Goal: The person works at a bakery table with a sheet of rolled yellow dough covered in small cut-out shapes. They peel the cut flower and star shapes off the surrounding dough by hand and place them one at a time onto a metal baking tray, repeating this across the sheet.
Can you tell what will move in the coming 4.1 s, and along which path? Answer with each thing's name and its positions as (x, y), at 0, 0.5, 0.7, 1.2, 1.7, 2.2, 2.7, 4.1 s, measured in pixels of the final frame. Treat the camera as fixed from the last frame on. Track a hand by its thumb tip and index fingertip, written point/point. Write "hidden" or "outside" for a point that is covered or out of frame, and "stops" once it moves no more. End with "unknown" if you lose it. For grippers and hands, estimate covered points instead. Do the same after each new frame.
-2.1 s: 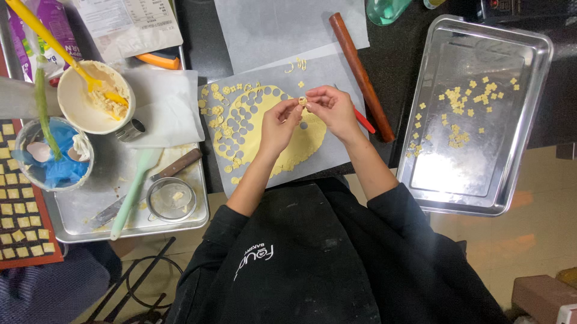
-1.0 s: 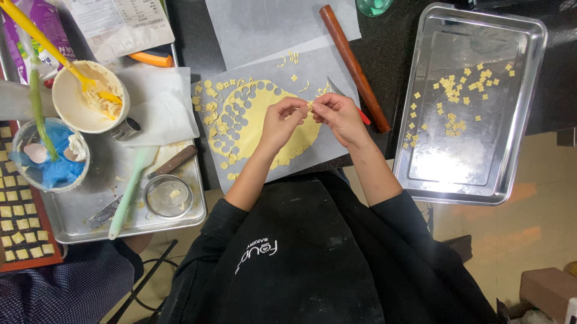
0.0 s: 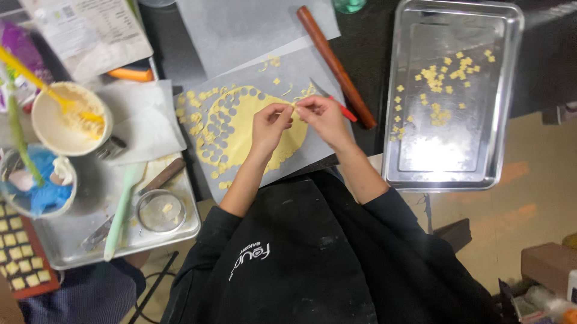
small yellow dough flower: (294, 107) (406, 76) (400, 80) stops
small yellow dough flower: hidden hidden hidden hidden hidden (230, 86) (216, 86) (296, 128)
left hand: (290, 108)/(292, 110) (273, 120)/(277, 118) (268, 122)/(273, 121) (258, 129)/(262, 127) (243, 152)/(245, 148) (240, 152)/(243, 148) (224, 97)/(221, 92) (293, 132)/(294, 126)
right hand: (299, 110)/(297, 106) (403, 68)/(403, 69) (396, 74)/(396, 76) (399, 55)/(400, 57) (233, 89)/(229, 82) (227, 92)/(225, 83) (220, 89)/(219, 87) (349, 137)/(348, 134)

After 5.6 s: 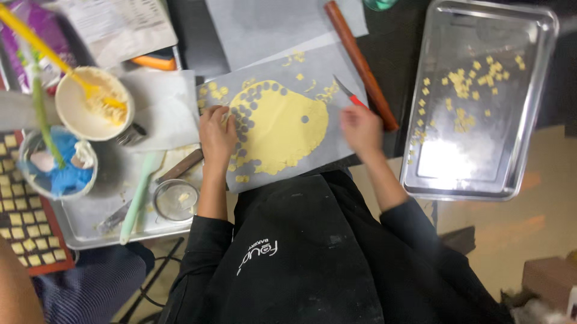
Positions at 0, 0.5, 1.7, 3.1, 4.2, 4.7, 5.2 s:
small yellow dough flower: hidden (227, 89) (311, 114) (303, 113) (422, 73) (427, 74) (427, 74)
left hand: (230, 116)/(227, 109) (246, 147)/(241, 140) (306, 117)/(307, 109) (297, 117)/(296, 110) (288, 134)/(290, 130) (275, 147)/(276, 143) (258, 162)/(259, 156)
right hand: (344, 115)/(345, 111) (234, 90)/(231, 82) (315, 115)/(315, 114) (318, 112)/(318, 108) (425, 63)/(429, 66) (269, 78)/(268, 74) (218, 85)/(219, 78)

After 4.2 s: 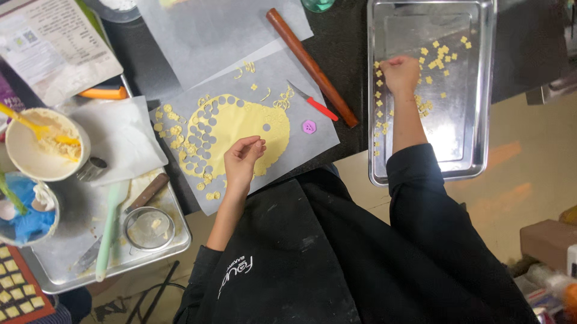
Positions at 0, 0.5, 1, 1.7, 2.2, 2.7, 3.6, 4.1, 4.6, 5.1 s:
small yellow dough flower: hidden hidden (173, 108) (217, 118) (277, 111) (283, 112) (279, 119) (276, 112) (278, 116) (270, 115)
left hand: (259, 143)/(260, 138) (248, 158)/(249, 153) (233, 175)/(234, 169) (227, 133)/(224, 126) (279, 115)/(281, 113) (285, 114)/(286, 115) (269, 114)/(273, 117) (269, 114)/(274, 111) (276, 115)/(276, 114) (267, 112)/(268, 115)
right hand: (381, 55)/(385, 57) (229, 91)/(227, 87) (180, 105)/(179, 98) (224, 112)/(222, 110) (287, 109)/(284, 109) (292, 110)/(291, 110) (288, 114)/(288, 115) (286, 111)/(284, 110) (285, 114)/(284, 116) (293, 103)/(293, 105)

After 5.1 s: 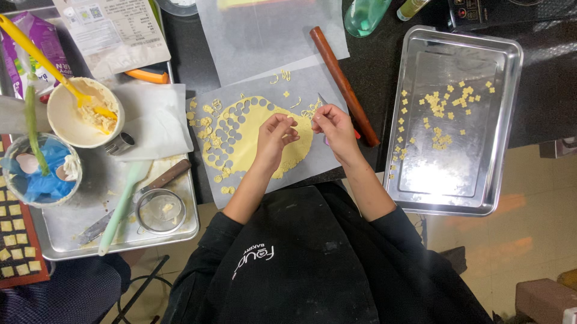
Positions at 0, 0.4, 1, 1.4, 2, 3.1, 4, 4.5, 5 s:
small yellow dough flower: (294, 122) (289, 122) (299, 128) (407, 85) stops
small yellow dough flower: hidden hidden hidden hidden hidden (211, 109) (261, 103) (288, 94) (415, 90)
left hand: (290, 120)/(290, 123) (284, 119)/(288, 121) (293, 130)/(295, 127) (275, 136)/(279, 135) (266, 151)/(269, 148) (244, 156)/(246, 153) (266, 107)/(265, 106) (274, 104)/(275, 103) (209, 106)/(203, 104)
right hand: (316, 115)/(316, 117) (314, 111)/(316, 108) (317, 117)/(316, 114) (403, 75)/(404, 77) (299, 65)/(298, 63) (220, 111)/(222, 103) (272, 98)/(271, 101) (299, 95)/(298, 99) (413, 78)/(413, 81)

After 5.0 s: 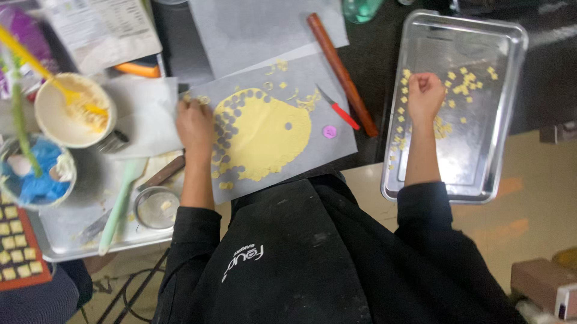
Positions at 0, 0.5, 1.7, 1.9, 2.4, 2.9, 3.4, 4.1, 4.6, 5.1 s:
small yellow dough flower: (416, 79) (414, 63) stops
small yellow dough flower: hidden (199, 105) (287, 108) (286, 107) (288, 113) (291, 114) (290, 112) (298, 115) stops
left hand: (205, 100)/(198, 98) (204, 104)/(198, 105) (286, 113)/(284, 105) (283, 111)/(281, 102) (280, 111)/(281, 104) (287, 116)/(287, 108) (286, 115)/(285, 107) (292, 119)/(291, 112) stops
right hand: (413, 66)/(414, 69) (405, 56)/(408, 55) (293, 110)/(294, 112) (293, 109)/(293, 111) (293, 114)/(294, 113) (292, 113)/(295, 110) (306, 103)/(306, 103) (309, 115)/(303, 111) (308, 117)/(305, 109) (305, 124)/(302, 107)

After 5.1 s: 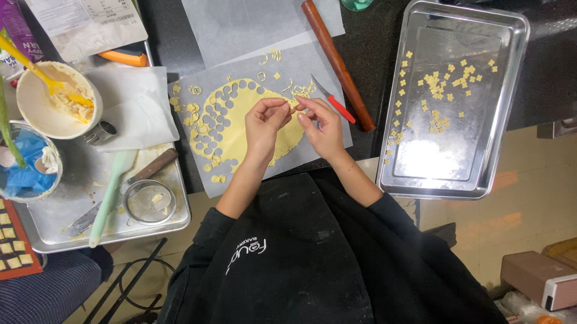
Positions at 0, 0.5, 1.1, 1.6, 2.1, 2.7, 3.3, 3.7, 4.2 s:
small yellow dough flower: (293, 104) (294, 104) (298, 111) (312, 102) (413, 40) hidden hidden hidden (414, 40)
small yellow dough flower: hidden hidden hidden hidden hidden hidden (208, 103) (250, 111) (296, 114)
left hand: (286, 107)/(285, 103) (286, 107)/(285, 101) (293, 111)/(291, 103) (286, 113)/(284, 105) (266, 124)/(267, 121) (250, 146)/(249, 142) (238, 150)/(236, 147) (252, 115)/(252, 109) (290, 113)/(295, 116)
right hand: (299, 117)/(296, 99) (296, 118)/(297, 96) (299, 117)/(298, 110) (311, 104)/(311, 101) (411, 31)/(410, 31) (230, 93)/(226, 87) (208, 107)/(210, 100) (255, 111)/(253, 107) (303, 111)/(303, 111)

